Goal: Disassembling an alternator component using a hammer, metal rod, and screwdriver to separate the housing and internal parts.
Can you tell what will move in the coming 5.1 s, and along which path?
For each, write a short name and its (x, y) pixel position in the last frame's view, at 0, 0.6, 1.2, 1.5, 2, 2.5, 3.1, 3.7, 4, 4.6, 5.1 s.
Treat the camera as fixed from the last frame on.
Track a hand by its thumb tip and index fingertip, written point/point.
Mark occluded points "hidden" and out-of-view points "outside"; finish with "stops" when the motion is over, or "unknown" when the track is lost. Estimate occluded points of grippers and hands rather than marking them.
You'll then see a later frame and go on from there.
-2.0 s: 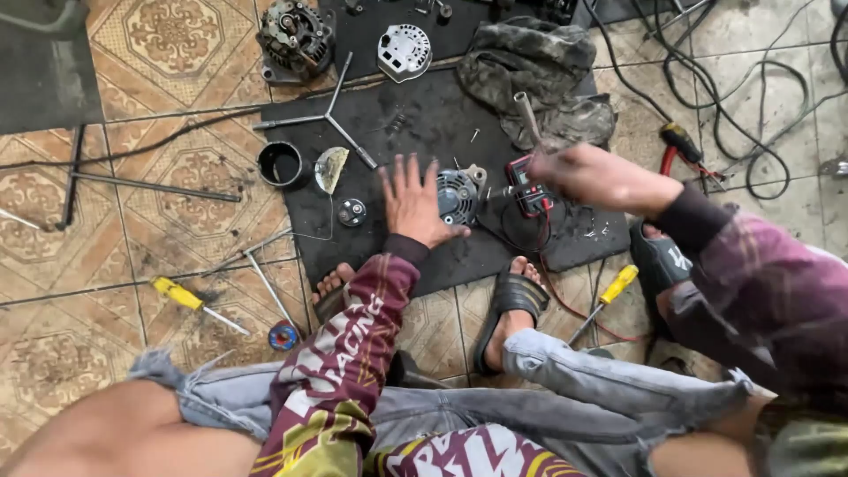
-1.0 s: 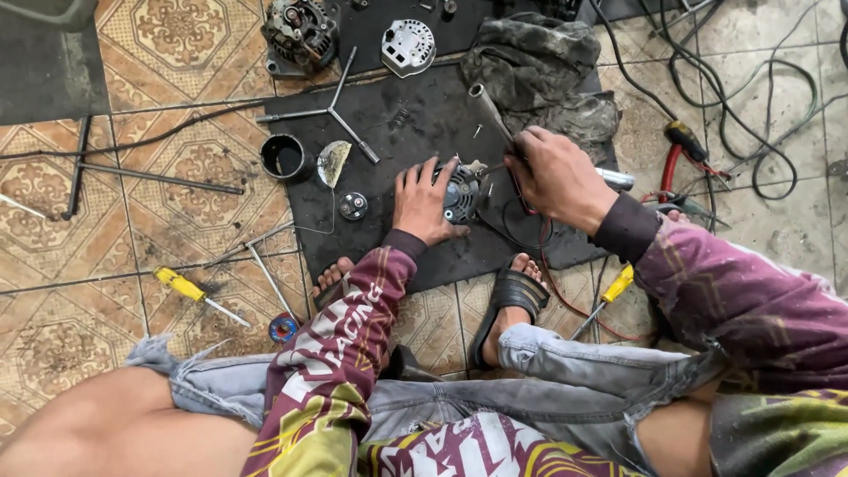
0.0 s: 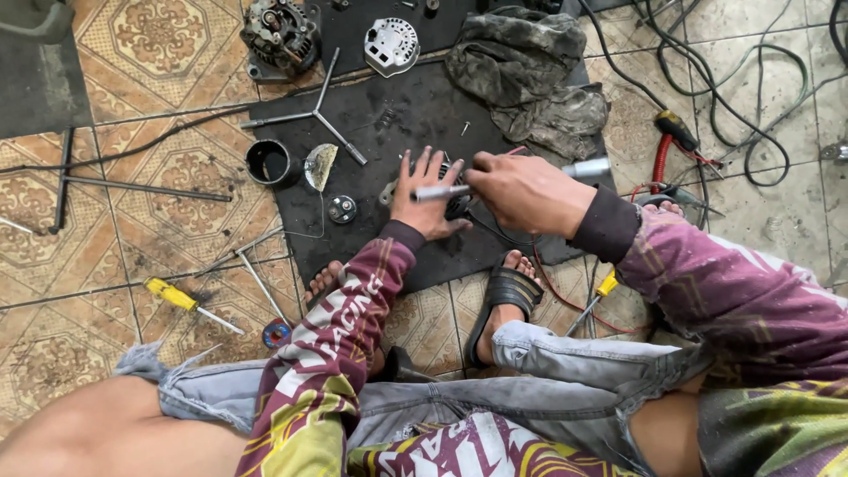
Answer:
Y-shaped socket wrench: (474, 188) (498, 142) (488, 194) (490, 168) (480, 168) (481, 169) (491, 155) (497, 170) (477, 154) (488, 165) (491, 183)
round black alternator cover: (443, 188) (445, 180) (439, 175) stops
left hand: (463, 227)/(457, 163) (474, 195)/(469, 167) (466, 188)/(463, 167) (467, 191)/(462, 159) (463, 182)/(454, 174) (467, 186)/(455, 170) (459, 172)/(460, 152) (469, 188)/(460, 153) (469, 179)/(458, 162) (466, 189)/(461, 159) (469, 177)/(464, 156)
right hand: (488, 191)/(483, 188) (507, 150)/(496, 107) (499, 149)/(469, 143) (484, 183)/(501, 147) (492, 138)/(465, 140) (501, 127)/(456, 168) (455, 176)/(507, 136) (516, 124)/(470, 171) (494, 164)/(477, 137) (512, 136)/(475, 167) (479, 133)/(466, 180)

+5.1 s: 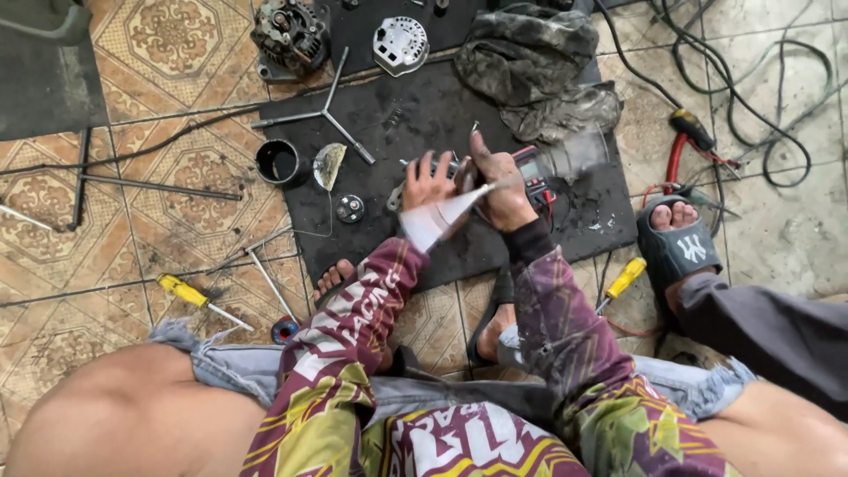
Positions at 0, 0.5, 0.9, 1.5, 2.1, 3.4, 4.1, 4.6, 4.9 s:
Y-shaped socket wrench: (493, 186) (481, 157) (490, 167) (491, 185) (484, 191) (489, 173) (536, 164) (489, 195) (487, 225)
alternator body: (437, 186) (435, 187) (431, 185) (436, 188) (436, 187) (441, 188) (456, 194) (475, 184) (477, 193)
round black alternator cover: (443, 175) (440, 176) (436, 172) (442, 178) (444, 176) hidden (451, 198) (473, 187) (470, 198)
left hand: (472, 180)/(468, 158) (471, 183)/(463, 163) (467, 195)/(461, 168) (470, 191)/(468, 164) (459, 184)/(466, 162) (469, 203)/(463, 177) (453, 155)/(448, 149) (493, 205)/(482, 154) (488, 224)/(479, 159)
right hand: (480, 136)/(468, 182) (503, 174)/(481, 136) (506, 136)/(471, 172) (482, 140)/(463, 181) (478, 134)/(462, 178) (502, 139)/(467, 184) (546, 140)/(535, 155) (501, 188)/(503, 185) (535, 161)/(535, 166)

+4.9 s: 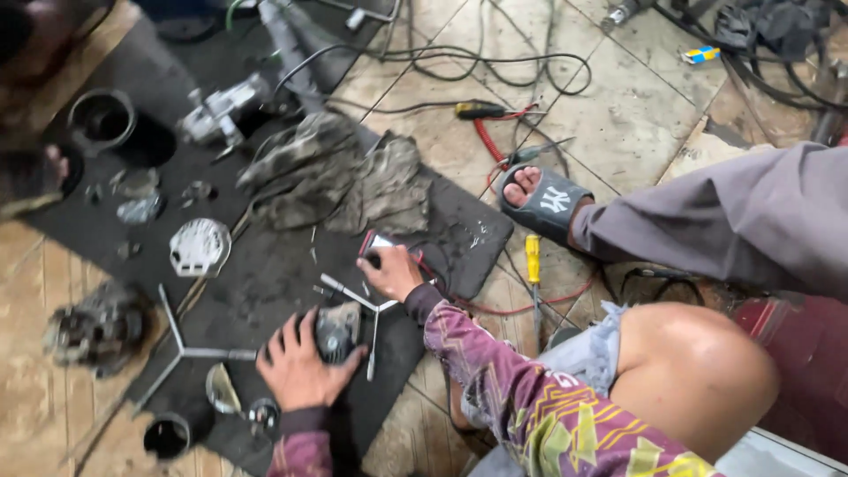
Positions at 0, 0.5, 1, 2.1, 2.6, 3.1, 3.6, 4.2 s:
alternator body: (334, 337) (336, 326) (338, 315) (297, 356) (304, 372) (320, 360) (316, 355) (323, 344)
round black alternator cover: (333, 342) (334, 337) (332, 335) (300, 350) (311, 360) (309, 302) (240, 320) (240, 320)
black and yellow screwdriver: (481, 110) (481, 110) (478, 130) (354, 300) (359, 280) (364, 259) (369, 237) (351, 261)
left hand: (364, 351)/(312, 310) (361, 329)/(317, 295) (373, 331)/(316, 283) (334, 369)/(258, 317) (280, 357)/(275, 343) (291, 345)/(281, 338) (244, 365)/(235, 354) (339, 348)/(316, 334)
right hand: (363, 263)/(368, 262) (471, 127)/(476, 121) (477, 139)/(479, 104) (328, 358)/(284, 324) (343, 380)/(296, 323) (332, 330)/(308, 260) (324, 299)/(319, 286) (264, 307)/(261, 304)

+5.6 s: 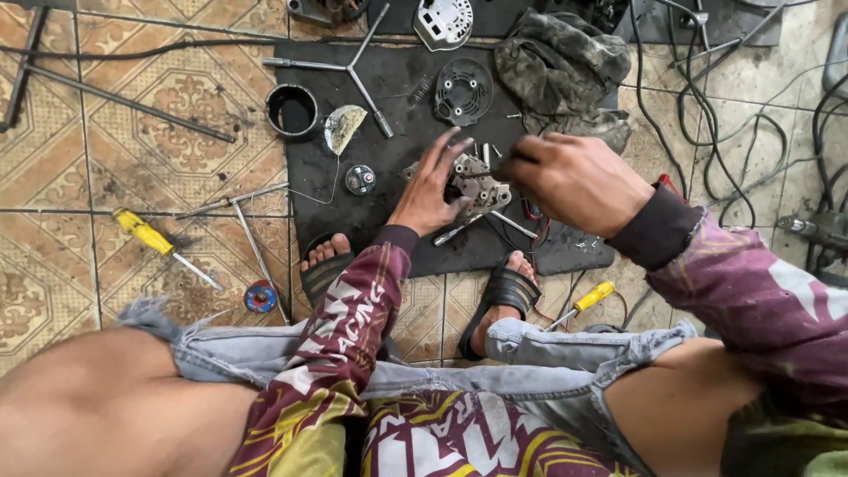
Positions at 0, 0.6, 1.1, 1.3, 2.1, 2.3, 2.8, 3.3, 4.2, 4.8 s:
black and yellow screwdriver: (510, 170) (522, 177) (515, 182) (513, 183) (501, 192) (516, 177) (518, 169) (521, 176) (527, 173) (521, 196)
left hand: (469, 200)/(472, 140) (467, 207)/(475, 175) (488, 216)/(465, 142) (492, 219)/(469, 149) (474, 235)/(479, 152) (480, 230)/(450, 134) (478, 217)/(467, 161) (470, 199)/(468, 170) (469, 200)/(460, 179) (465, 198)/(461, 177)
right hand: (521, 179)/(518, 174) (530, 192)/(527, 178) (509, 189)/(530, 189) (506, 186)/(526, 187) (517, 202)/(528, 193) (525, 163)/(552, 157) (542, 193)/(522, 155) (521, 185)/(548, 170) (524, 215)/(520, 152) (543, 215)/(525, 169)

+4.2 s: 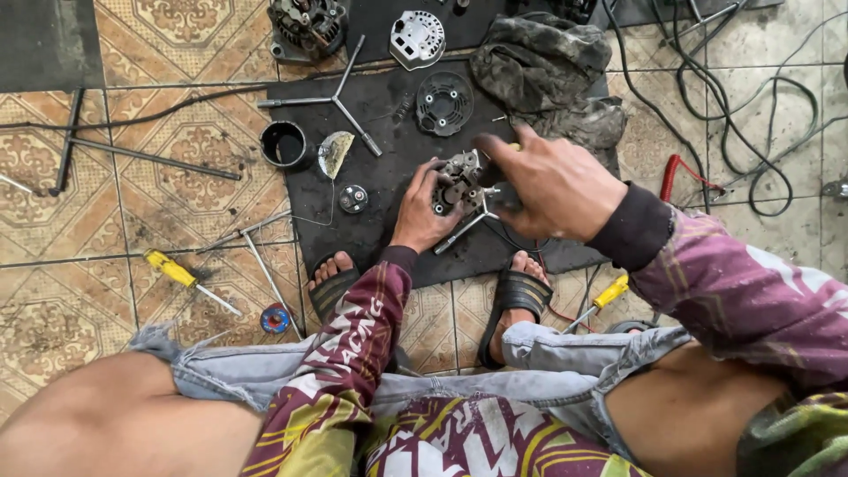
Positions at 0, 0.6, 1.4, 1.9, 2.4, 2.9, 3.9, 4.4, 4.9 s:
black and yellow screwdriver: (498, 167) (500, 190) (497, 165) (481, 166) hidden hidden (496, 172) (483, 180) (491, 181)
left hand: (461, 205)/(449, 186) (458, 204)/(450, 185) (460, 200)/(454, 178) (480, 228)/(449, 160) (467, 227)/(459, 179) (466, 228)/(463, 183) (464, 241)/(460, 168) (459, 215)/(448, 192) (458, 208)/(449, 190)
right hand: (502, 207)/(488, 149) (524, 205)/(499, 164) (482, 177)/(499, 154) (469, 182)/(508, 183) (478, 176)/(503, 178) (489, 182)/(495, 179) (505, 176)/(518, 132) (509, 203)/(490, 152) (492, 185)/(504, 169)

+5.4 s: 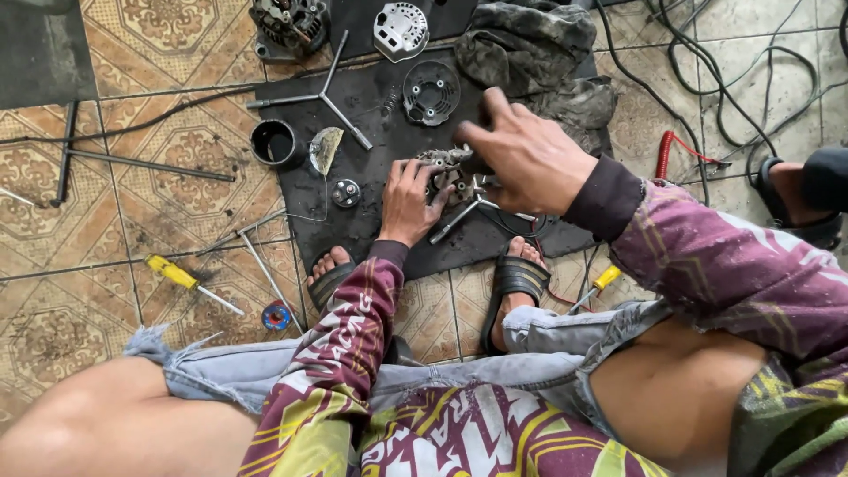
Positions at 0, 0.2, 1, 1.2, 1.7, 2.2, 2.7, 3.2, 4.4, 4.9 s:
black and yellow screwdriver: (474, 159) (475, 158) (471, 153) (477, 151) (480, 133) (471, 151) (472, 154) (484, 155) (533, 118) (544, 135)
left hand: (452, 188)/(440, 172) (454, 193)/(441, 172) (453, 190)/(443, 173) (453, 191)/(441, 174) (452, 192)/(443, 171) (450, 191)/(441, 172) (449, 187)/(437, 170) (447, 190)/(443, 169) (384, 172)/(392, 181) (407, 173)/(389, 164)
right hand: (488, 184)/(474, 135) (481, 161)/(490, 140) (507, 166)/(472, 135) (475, 157)/(493, 137) (493, 160)/(464, 153) (495, 180)/(469, 149) (472, 163)/(483, 149) (488, 170)/(484, 155) (543, 113)/(543, 104) (548, 131)/(552, 120)

